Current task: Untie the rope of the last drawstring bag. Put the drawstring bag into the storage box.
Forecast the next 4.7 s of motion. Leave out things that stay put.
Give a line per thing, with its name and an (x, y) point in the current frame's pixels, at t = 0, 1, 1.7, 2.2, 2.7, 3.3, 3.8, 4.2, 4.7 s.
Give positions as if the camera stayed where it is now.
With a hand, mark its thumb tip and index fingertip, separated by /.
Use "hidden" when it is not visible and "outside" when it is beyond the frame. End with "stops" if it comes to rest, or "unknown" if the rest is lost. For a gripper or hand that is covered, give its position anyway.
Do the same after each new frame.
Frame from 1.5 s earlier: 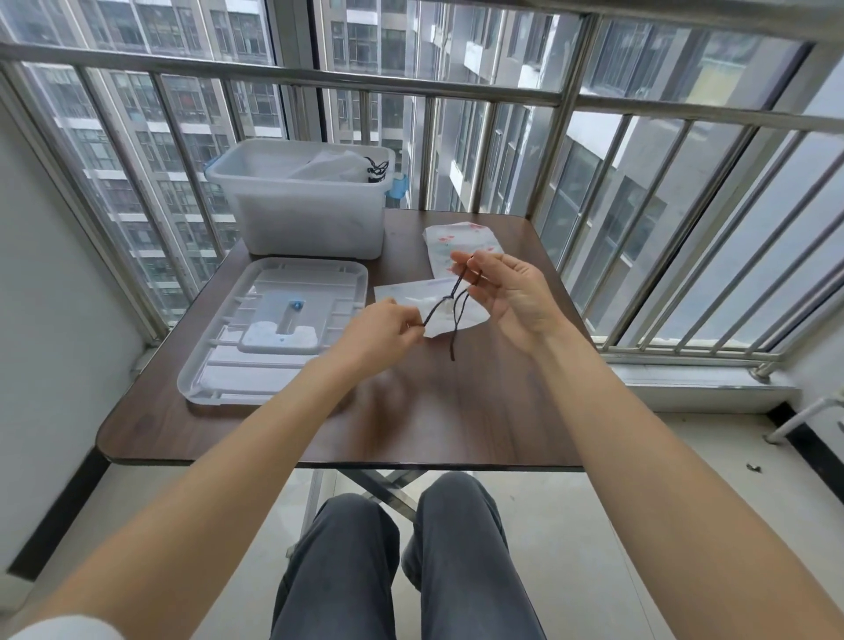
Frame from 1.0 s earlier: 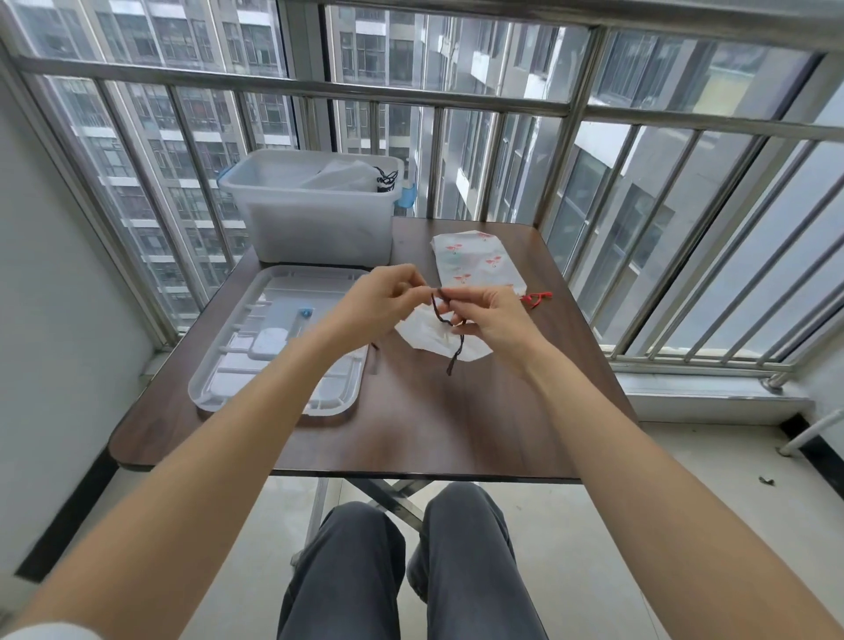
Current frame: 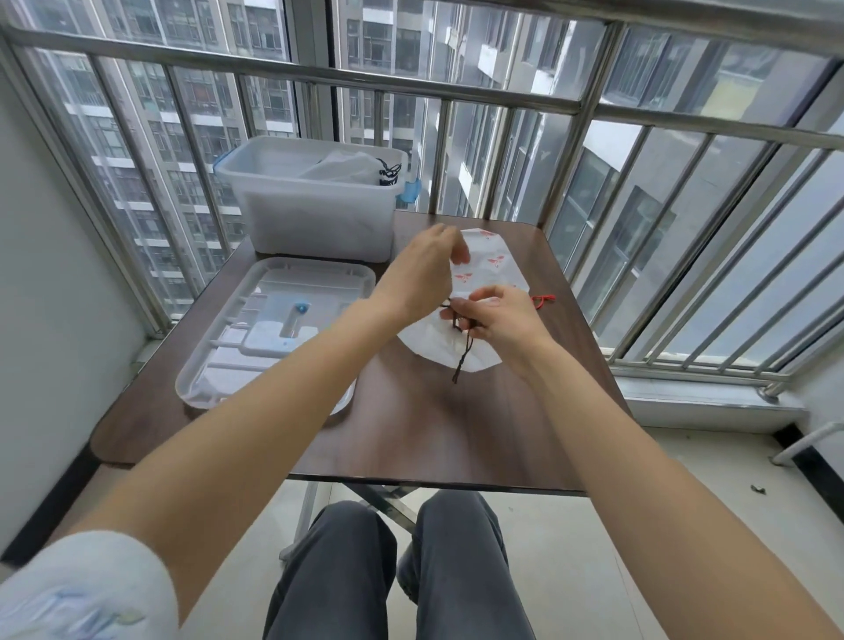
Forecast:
white drawstring bag with dark cord: (446, 339) (453, 336) (433, 332) (437, 333) (438, 335) (418, 326) (427, 242) (384, 197) (319, 134)
left hand: (434, 259)/(459, 255) (444, 286)/(442, 277) (437, 291)/(434, 279) (441, 296)/(438, 283) (402, 285)/(414, 288) (408, 277)/(415, 280) (357, 224)/(342, 254) (321, 199)/(327, 197) (267, 136)/(268, 113)
right hand: (450, 301)/(467, 296) (454, 302)/(479, 286) (455, 296)/(455, 290) (462, 297)/(464, 298) (504, 315)/(500, 305) (431, 324)/(436, 288) (440, 188)/(451, 199) (451, 147)/(444, 150) (375, 124)/(385, 108)

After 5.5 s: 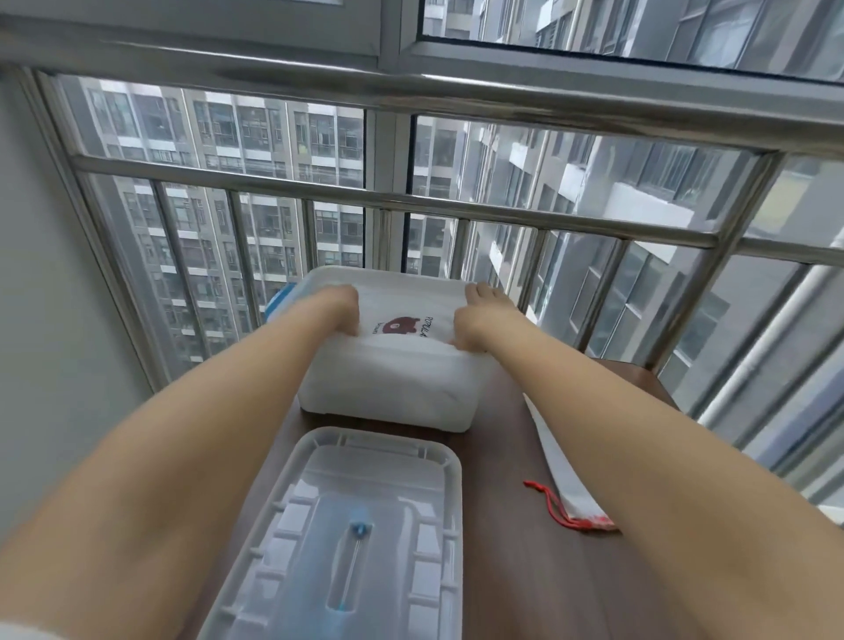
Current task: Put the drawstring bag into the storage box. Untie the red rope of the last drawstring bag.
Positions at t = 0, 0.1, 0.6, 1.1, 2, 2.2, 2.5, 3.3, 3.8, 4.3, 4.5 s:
white drawstring bag with dark cord: (404, 326) (406, 328) (426, 326) stops
pink-patterned drawstring bag with red cord: (570, 478) (570, 478) (570, 478) (591, 448) (619, 494) (618, 514) (608, 507) (620, 518) (630, 518) (602, 513) (600, 507)
left hand: (352, 328)/(349, 311) (366, 304)/(370, 297) (542, 333)/(547, 323) (597, 540)/(557, 466) (553, 516)/(602, 520) (574, 508)/(577, 542) (599, 550)/(562, 552) (649, 575)/(673, 607) (676, 563)/(707, 579) (691, 590)/(703, 602) (683, 600)/(700, 597)
right hand: (457, 326)/(465, 314) (452, 325)/(468, 320) (622, 391)/(606, 374) (687, 534)/(673, 496) (766, 556)/(785, 566) (756, 531)/(776, 569) (715, 592)/(721, 608) (686, 611)/(677, 626) (694, 602)/(694, 607) (683, 612)/(665, 606) (661, 618)/(660, 625)

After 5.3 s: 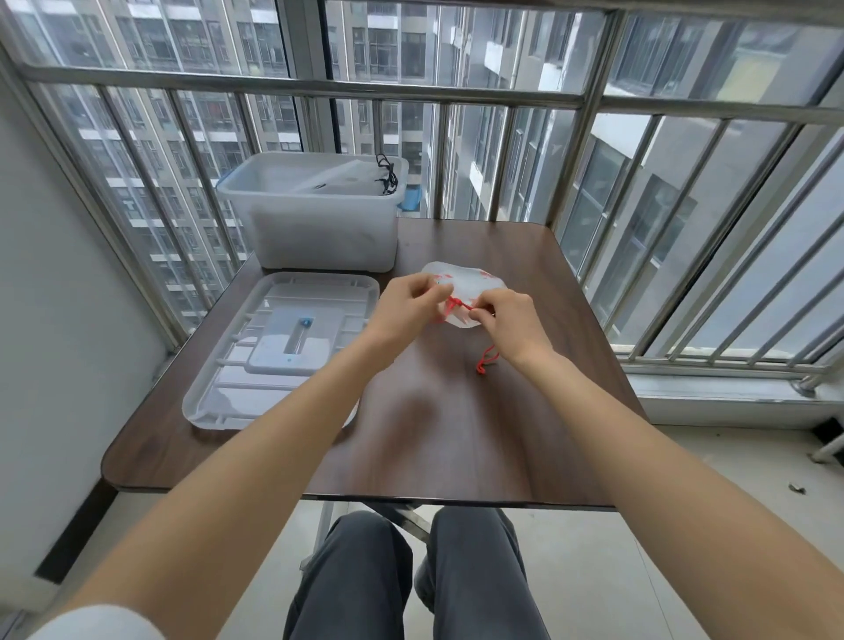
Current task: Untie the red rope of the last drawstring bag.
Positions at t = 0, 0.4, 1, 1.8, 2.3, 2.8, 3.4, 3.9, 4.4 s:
pink-patterned drawstring bag with red cord: (462, 292) (462, 293) (453, 298) (452, 307) (457, 314) (453, 316) (450, 314) (452, 312) (443, 313)
left hand: (452, 283)/(439, 305) (405, 292)/(409, 311) (420, 316)/(420, 336) (451, 280)/(436, 271) (426, 264)/(443, 258) (449, 308)/(443, 286) (447, 298)/(436, 287) (436, 299)/(430, 288) (431, 300)/(438, 295)
right hand: (478, 310)/(473, 315) (496, 307)/(493, 312) (481, 260)/(477, 261) (449, 321)/(441, 314) (445, 308)/(446, 305) (449, 305)/(455, 295) (440, 303)/(458, 289) (445, 298)/(465, 280) (449, 298)/(442, 298)

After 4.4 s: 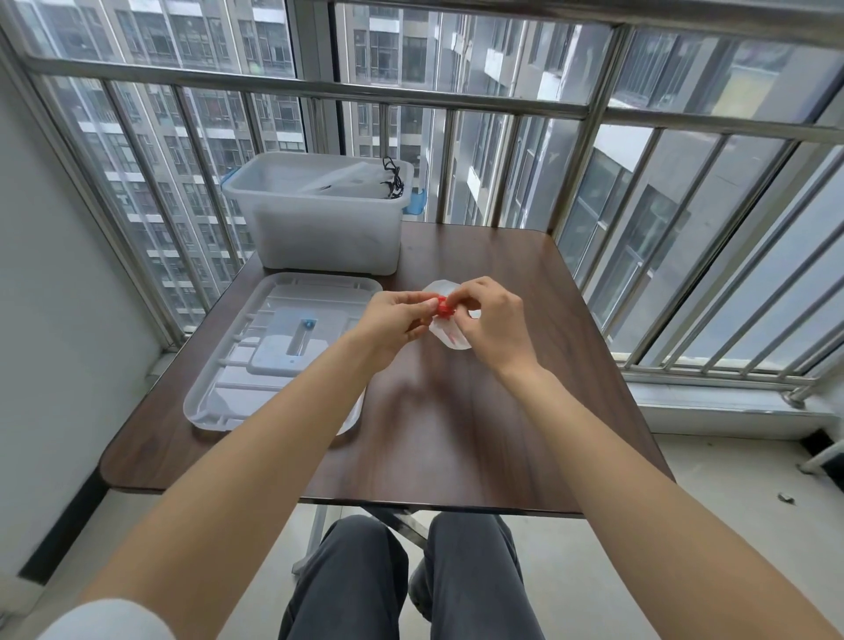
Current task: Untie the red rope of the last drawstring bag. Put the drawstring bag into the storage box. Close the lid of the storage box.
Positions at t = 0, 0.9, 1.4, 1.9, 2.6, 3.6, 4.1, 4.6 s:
pink-patterned drawstring bag with red cord: (450, 318) (459, 314) (451, 316) (411, 227) (322, 163) (328, 177) (328, 177) hidden
translucent box lid with blue handle: (293, 344) (293, 344) (293, 344) (293, 344) (293, 344) (293, 344) (307, 333) (350, 185)
left hand: (436, 305)/(444, 300) (416, 297)/(414, 294) (427, 283)/(425, 274) (375, 236)/(408, 273) (272, 147)/(258, 128) (322, 246)/(327, 231) (318, 267)/(322, 272) (241, 83)/(288, 144)
right hand: (455, 304)/(448, 303) (496, 299)/(495, 305) (438, 312)/(442, 293) (439, 153)/(429, 167) (378, 151)/(374, 145) (379, 273)/(390, 257) (350, 289)/(345, 286) (364, 219)/(340, 163)

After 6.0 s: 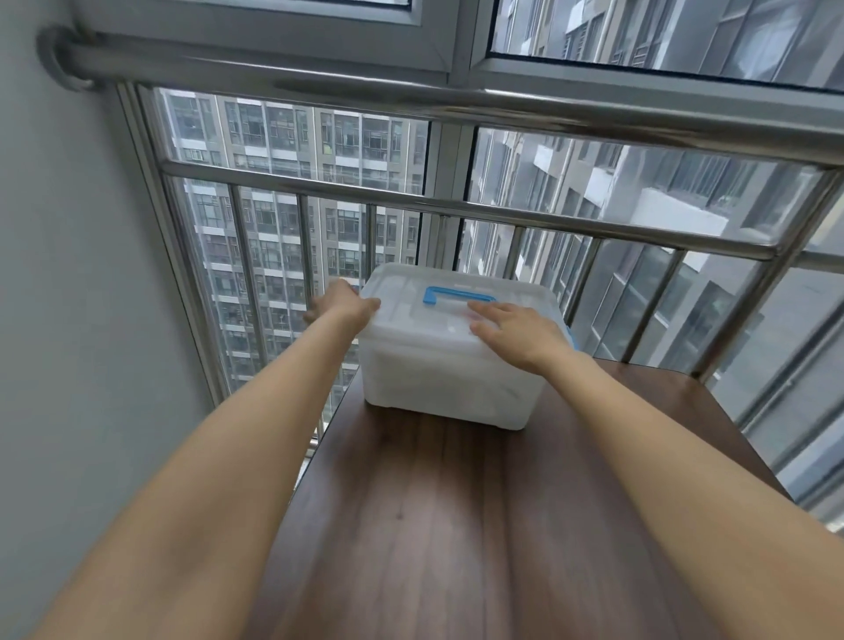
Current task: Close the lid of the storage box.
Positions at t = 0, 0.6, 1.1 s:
left hand: (375, 299)/(354, 300) (407, 291)/(408, 256) (479, 318)/(463, 298)
right hand: (474, 319)/(470, 299) (531, 304)/(541, 272) (543, 320)/(562, 317)

